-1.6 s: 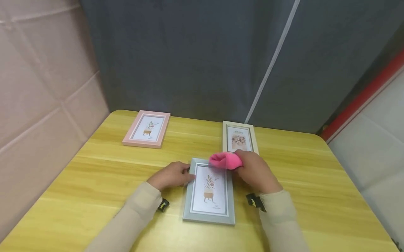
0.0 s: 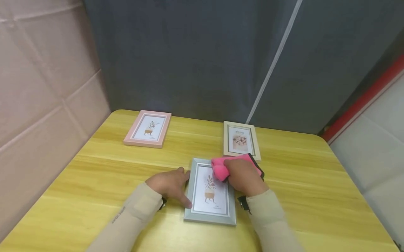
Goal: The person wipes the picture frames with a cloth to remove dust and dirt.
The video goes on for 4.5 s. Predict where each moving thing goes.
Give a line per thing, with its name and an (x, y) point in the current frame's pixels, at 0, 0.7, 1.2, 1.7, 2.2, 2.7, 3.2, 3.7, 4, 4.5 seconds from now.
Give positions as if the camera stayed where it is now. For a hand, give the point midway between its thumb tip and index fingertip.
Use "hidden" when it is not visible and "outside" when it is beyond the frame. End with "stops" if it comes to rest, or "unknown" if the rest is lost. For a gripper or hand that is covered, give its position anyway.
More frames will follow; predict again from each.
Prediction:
pink cleaning cloth: (232, 166) (213, 165) (232, 164) (210, 163) (231, 163) (212, 165) (214, 164) (203, 189) (201, 206) (203, 181)
left hand: (190, 192) (191, 191) (190, 192) (191, 191) (190, 191) (190, 191) (190, 192) (188, 205) (187, 198) (186, 206)
right hand: (228, 176) (209, 178) (230, 173) (207, 176) (230, 173) (212, 177) (214, 176) (205, 200) (201, 222) (202, 198)

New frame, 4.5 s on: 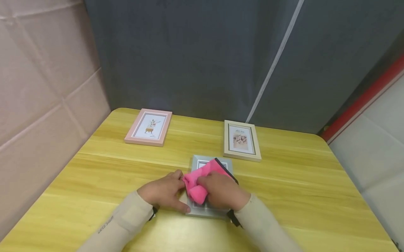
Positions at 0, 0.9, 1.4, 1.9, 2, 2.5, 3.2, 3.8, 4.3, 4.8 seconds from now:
pink cleaning cloth: (205, 179) (204, 200) (207, 174) (204, 181) (202, 195) (202, 182) (203, 179) (203, 183) (206, 171) (205, 200)
left hand: (188, 204) (189, 195) (189, 201) (190, 202) (190, 200) (187, 205) (189, 202) (188, 204) (190, 198) (185, 185)
right hand: (203, 195) (205, 215) (202, 187) (206, 197) (208, 207) (203, 196) (207, 194) (202, 197) (202, 186) (208, 211)

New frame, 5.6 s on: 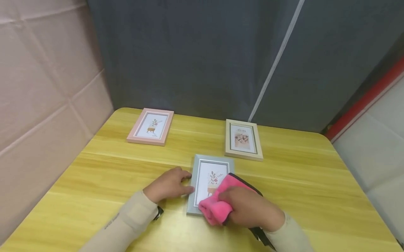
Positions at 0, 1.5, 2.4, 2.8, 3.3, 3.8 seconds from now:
pink cleaning cloth: (222, 199) (209, 203) (213, 200) (225, 192) (264, 176) hidden
blue-gray picture frame: (213, 185) (213, 185) (213, 186) (213, 185) (200, 181) hidden
left hand: (192, 186) (192, 185) (192, 185) (192, 186) (180, 179) unknown
right hand: (224, 214) (213, 216) (217, 216) (231, 205) (264, 187) unknown

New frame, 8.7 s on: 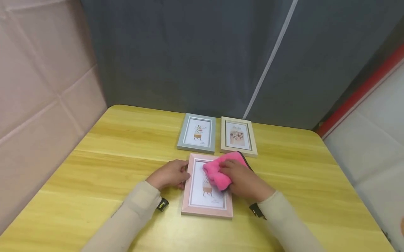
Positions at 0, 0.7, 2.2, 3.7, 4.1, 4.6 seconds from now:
pink cleaning cloth: (223, 169) (221, 200) (220, 195) (220, 179) (218, 168) hidden
left hand: (190, 171) (190, 177) stops
right hand: (222, 180) (224, 214) (220, 208) (218, 191) (216, 179) unknown

